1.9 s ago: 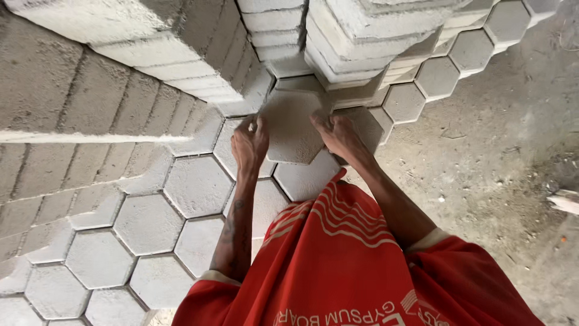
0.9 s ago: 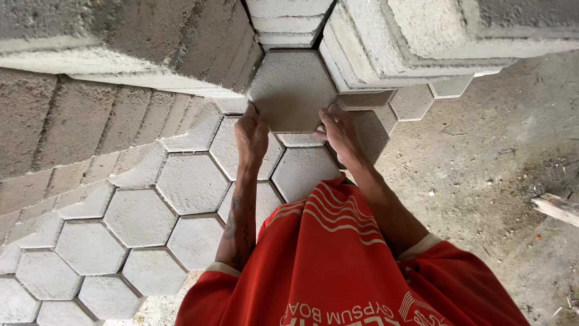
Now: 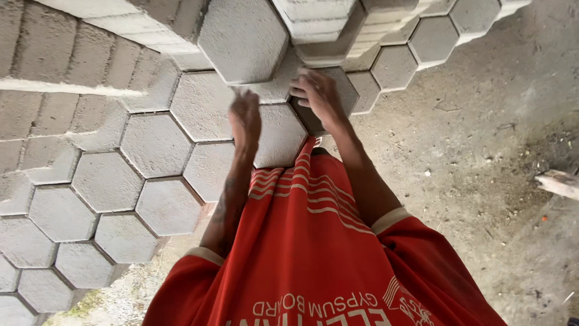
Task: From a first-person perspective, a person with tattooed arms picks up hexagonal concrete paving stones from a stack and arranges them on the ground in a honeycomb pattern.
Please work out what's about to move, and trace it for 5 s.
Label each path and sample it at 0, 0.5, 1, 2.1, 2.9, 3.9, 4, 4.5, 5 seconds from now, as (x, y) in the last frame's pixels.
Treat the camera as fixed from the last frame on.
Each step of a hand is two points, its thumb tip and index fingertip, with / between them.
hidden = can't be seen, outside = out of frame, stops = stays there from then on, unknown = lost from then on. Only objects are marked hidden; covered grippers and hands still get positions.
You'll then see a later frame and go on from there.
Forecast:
stacked pair of gray hexagonal pavers: (333, 95) (325, 102) (345, 114) (347, 117) (339, 124) (237, 50) (237, 51) (237, 25) (235, 21)
left hand: (254, 100)/(259, 100) (318, 113)/(317, 105) (338, 103)/(335, 79) (349, 100)/(342, 85) (330, 111)/(312, 83) (199, 47)/(198, 56) (195, 23)/(191, 45) (197, 20)/(191, 41) (185, 11)/(195, 29)
right hand: (301, 77)/(302, 71) (350, 81)/(345, 88) (359, 129)/(363, 130) (360, 129)/(360, 132) (363, 145)/(369, 141) (258, 59)/(283, 67) (259, 57)/(280, 76) (247, 16)/(270, 39) (255, 26)/(276, 45)

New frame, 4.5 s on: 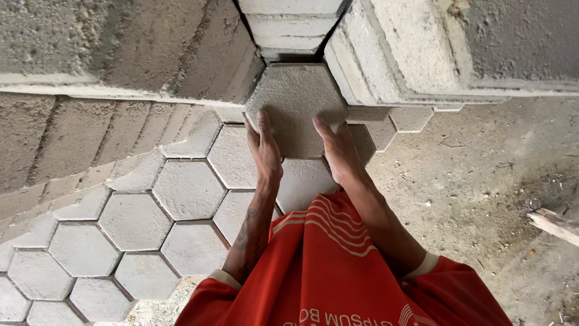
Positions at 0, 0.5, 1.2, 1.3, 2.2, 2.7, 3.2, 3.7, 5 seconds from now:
stacked pair of gray hexagonal pavers: (295, 109) (291, 99) (289, 122) stops
stacked pair of gray hexagonal pavers: (361, 143) (361, 143) (361, 143) (361, 143) (361, 143) (361, 143) (354, 161) (351, 164) (355, 168)
left hand: (263, 110)/(244, 112) (257, 108)/(251, 106) (315, 201)/(313, 185) (320, 210)/(327, 211) (324, 248)/(326, 239) (345, 209)/(344, 205) (345, 195)/(342, 194) (356, 186)/(359, 189) (352, 186)/(333, 185)
right hand: (311, 109)/(322, 119) (313, 111)/(323, 118) (374, 202)/(366, 202) (383, 221)/(371, 222) (377, 241)/(373, 233) (380, 148)/(381, 145) (376, 162)/(379, 155) (373, 158)/(372, 144) (372, 157)/(372, 144)

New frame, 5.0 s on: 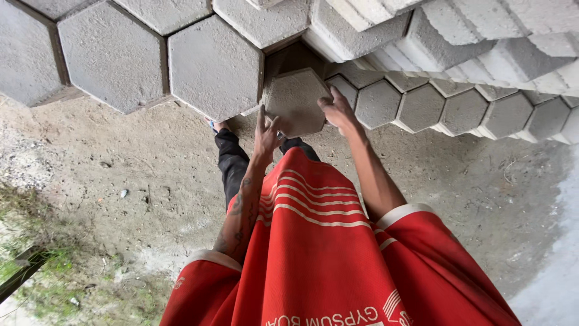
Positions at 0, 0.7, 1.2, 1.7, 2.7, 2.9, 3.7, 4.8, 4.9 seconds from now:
stacked pair of gray hexagonal pavers: (298, 102) (296, 105) (304, 148) (179, 40) outside outside outside hidden hidden
left hand: (281, 114)/(263, 104) (281, 114)/(260, 99) (279, 147)/(267, 127) outside outside outside outside (254, 145)/(262, 133) (245, 156)/(252, 144)
right hand: (323, 100)/(331, 89) (311, 103)/(334, 97) (325, 158)/(350, 149) (194, 79)/(304, 61) outside outside outside (338, 171)/(336, 153) (334, 183)/(333, 170)

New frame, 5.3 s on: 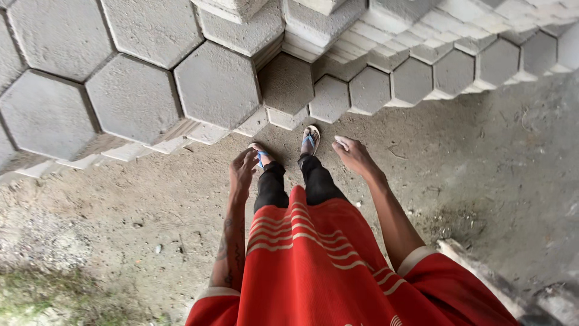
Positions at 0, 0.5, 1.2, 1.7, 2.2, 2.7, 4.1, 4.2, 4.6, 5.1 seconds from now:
stacked pair of gray hexagonal pavers: (286, 83) (286, 83) (291, 98) (296, 100) (295, 100) (295, 102) (303, 120) (311, 131) (319, 152) (227, 8)
left hand: (252, 151)/(254, 147) (275, 118)/(274, 118) (276, 107)/(274, 111) (284, 117)/(270, 120) (283, 115)/(274, 121) (280, 113)/(262, 117) (293, 125)/(277, 119) (298, 137)/(281, 132) (295, 154)/(281, 148) (138, 12)/outside
right hand: (334, 143)/(334, 139) (310, 81)/(314, 83) (312, 90)/(323, 82) (311, 87)/(313, 75) (309, 85)/(317, 77) (311, 88)/(315, 80) (317, 109)/(326, 100) (326, 120)/(339, 114) (350, 149)/(362, 134) (282, 30)/outside

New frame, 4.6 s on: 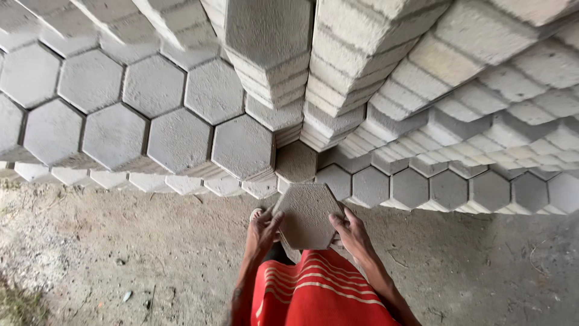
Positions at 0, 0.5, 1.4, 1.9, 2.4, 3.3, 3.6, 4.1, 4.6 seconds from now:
stacked pair of gray hexagonal pavers: (308, 216) (254, 92) (248, 37) (260, 13) outside outside outside outside outside
left hand: (286, 210)/(277, 204) (210, 84)/(205, 67) (213, 81)/(190, 6) (225, 53)/outside (224, 23)/outside (228, 42)/(211, 3) (235, 46)/outside (235, 37)/outside (236, 56)/(213, 11)
right hand: (329, 212)/(345, 207) (282, 107)/(317, 98) (243, 101)/(283, 87) (257, 80)/(290, 65) (256, 61)/(283, 45) (260, 48)/(284, 41) (242, 33)/(282, 23) (255, 46)/(284, 31) (280, 69)/(288, 39)

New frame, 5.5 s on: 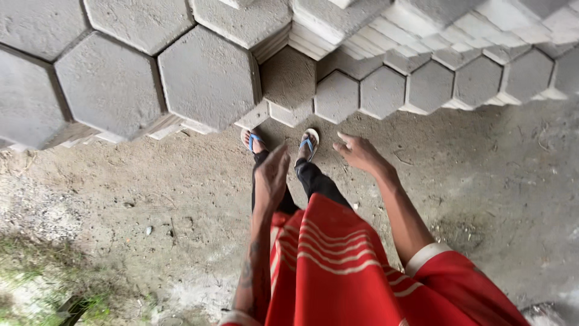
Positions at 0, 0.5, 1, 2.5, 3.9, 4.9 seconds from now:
stacked pair of gray hexagonal pavers: (288, 79) (288, 79) (283, 93) (297, 102) hidden hidden
left hand: (288, 154)/(286, 143) (276, 133)/(275, 145) (273, 130)/(279, 123) (280, 118)/(269, 107) unknown
right hand: (337, 143)/(340, 132) (315, 75)/(320, 84) (296, 101)/(308, 109) (307, 100)/(319, 89) unknown

